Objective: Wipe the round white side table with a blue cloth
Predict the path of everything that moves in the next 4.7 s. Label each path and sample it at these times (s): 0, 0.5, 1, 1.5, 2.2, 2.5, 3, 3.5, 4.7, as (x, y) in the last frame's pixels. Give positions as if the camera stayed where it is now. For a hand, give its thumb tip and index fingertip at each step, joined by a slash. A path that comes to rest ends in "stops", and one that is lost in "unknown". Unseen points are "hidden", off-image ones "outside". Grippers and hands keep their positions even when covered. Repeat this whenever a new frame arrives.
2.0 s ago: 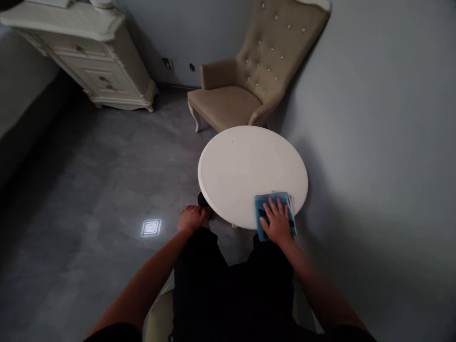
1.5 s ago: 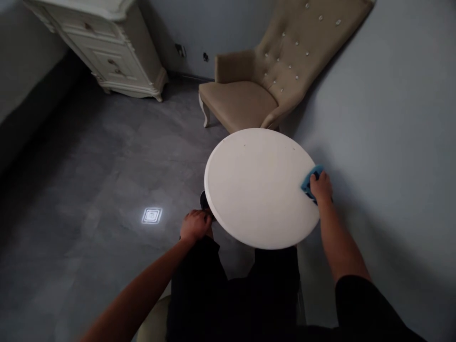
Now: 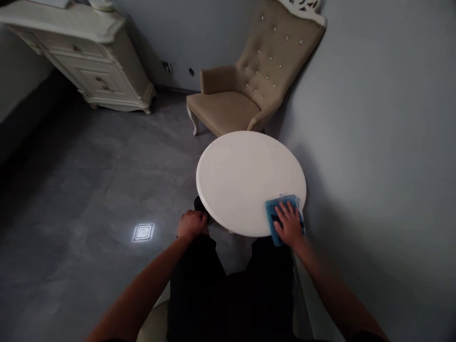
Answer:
folded blue cloth: (285, 219) (293, 164) (228, 139) (216, 207) (300, 186) (285, 152) (209, 155) (241, 219) (247, 139)
right hand: (275, 221)/(273, 208) (293, 157)/(298, 155) (216, 135)/(219, 134) (204, 222)/(194, 214) (301, 180)/(304, 175) (284, 145)/(286, 147) (195, 157)/(195, 154) (233, 238)/(224, 232) (236, 135)/(239, 130)

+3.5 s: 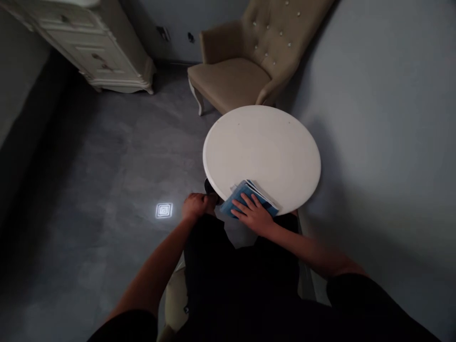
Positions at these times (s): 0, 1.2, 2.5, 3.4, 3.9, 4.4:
folded blue cloth: (249, 200) (254, 114) (304, 191) (228, 122) (222, 169) (247, 190)
left hand: (206, 197)/(206, 200) (209, 192)/(212, 193) (209, 195)/(209, 199) (206, 193)/(209, 196) (207, 197)/(207, 201) (208, 201)/(208, 194)
right hand: (241, 218)/(231, 212) (242, 110)/(245, 104) (295, 188)/(304, 177) (215, 120)/(220, 109) (219, 176)/(217, 165) (257, 205)/(250, 200)

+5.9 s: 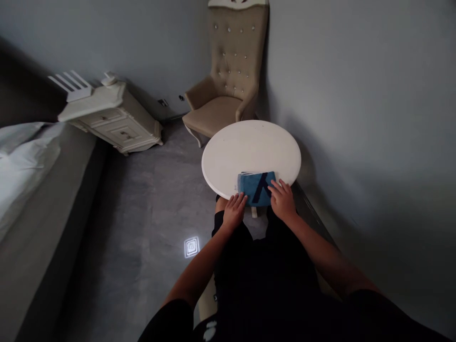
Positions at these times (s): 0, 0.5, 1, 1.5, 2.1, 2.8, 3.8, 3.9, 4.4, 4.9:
folded blue cloth: (257, 188) (273, 179) (287, 168) (276, 131) (210, 144) (276, 176) (251, 149) (250, 165) (255, 180) (257, 180)
left hand: (241, 206)/(248, 196) (241, 215)/(246, 211) (221, 202)/(220, 201) (216, 195)/(214, 203) (210, 195)/(210, 201) (213, 197)/(214, 202) (212, 194)/(213, 199) (213, 195)/(213, 200) (214, 199)/(216, 202) (221, 205)/(223, 210)
right hand: (271, 195)/(264, 187) (259, 173)/(266, 168) (275, 164)/(280, 155) (264, 127)/(271, 122) (200, 146)/(202, 140) (264, 179)/(265, 168) (240, 150)/(244, 142) (239, 168)/(241, 159) (253, 194)/(252, 188) (255, 197)/(254, 189)

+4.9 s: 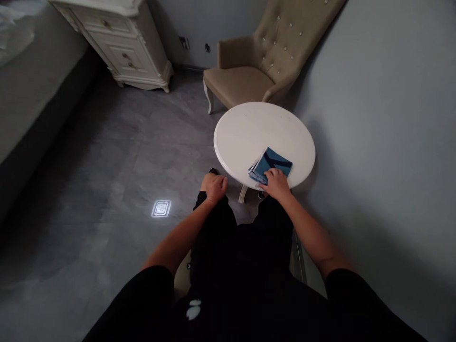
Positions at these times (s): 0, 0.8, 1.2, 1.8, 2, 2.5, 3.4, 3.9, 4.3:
folded blue cloth: (270, 167) (273, 165) (274, 165) (273, 165) (273, 165) (272, 166) (271, 169) (298, 176) (261, 175)
left hand: (226, 179)/(226, 184) (273, 181)/(275, 182) (271, 173)/(270, 177) (269, 175)/(267, 177) (268, 178)/(266, 177) (260, 180)/(255, 177) (257, 181)/(252, 185) (216, 174)/(216, 172) (216, 172)/(214, 173)
right hand: (261, 183)/(263, 175) (272, 173)/(273, 170) (271, 173)/(271, 171) (269, 176)/(269, 172) (268, 178)/(267, 174) (267, 180)/(265, 176) (253, 169)/(261, 158) (284, 181)/(287, 169) (244, 187)/(244, 171)

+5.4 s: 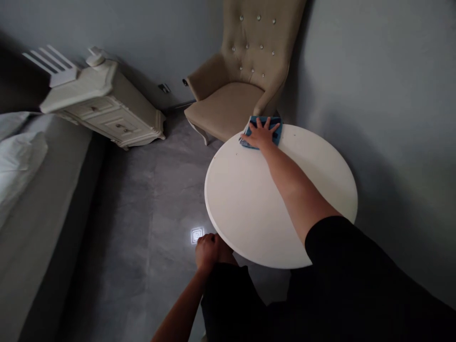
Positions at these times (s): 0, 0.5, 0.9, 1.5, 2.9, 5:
folded blue cloth: (261, 132) (338, 168) (347, 221) (217, 221) (341, 170) (221, 226)
left hand: (215, 235)/(218, 241) (221, 237)/(221, 241) (223, 240)/(222, 242) unknown
right hand: (241, 133)/(251, 123) (325, 160)/(345, 147) (326, 222)/(341, 204) (201, 242)/(198, 220) (321, 166)/(332, 153) (205, 238)/(206, 213)

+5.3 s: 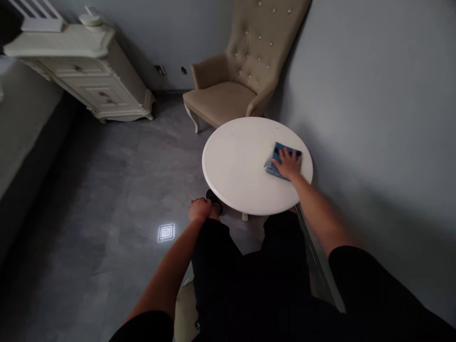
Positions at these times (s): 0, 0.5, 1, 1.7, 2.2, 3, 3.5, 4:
folded blue cloth: (284, 161) (251, 152) (235, 155) (253, 142) (237, 146) (230, 141) (235, 127) (289, 135)
right hand: (273, 158)/(280, 150) (238, 149)/(246, 141) (224, 156)/(229, 145) (241, 139)/(249, 131) (226, 145)/(231, 136) (219, 141)/(225, 132) (227, 124)/(231, 118) (289, 125)/(296, 127)

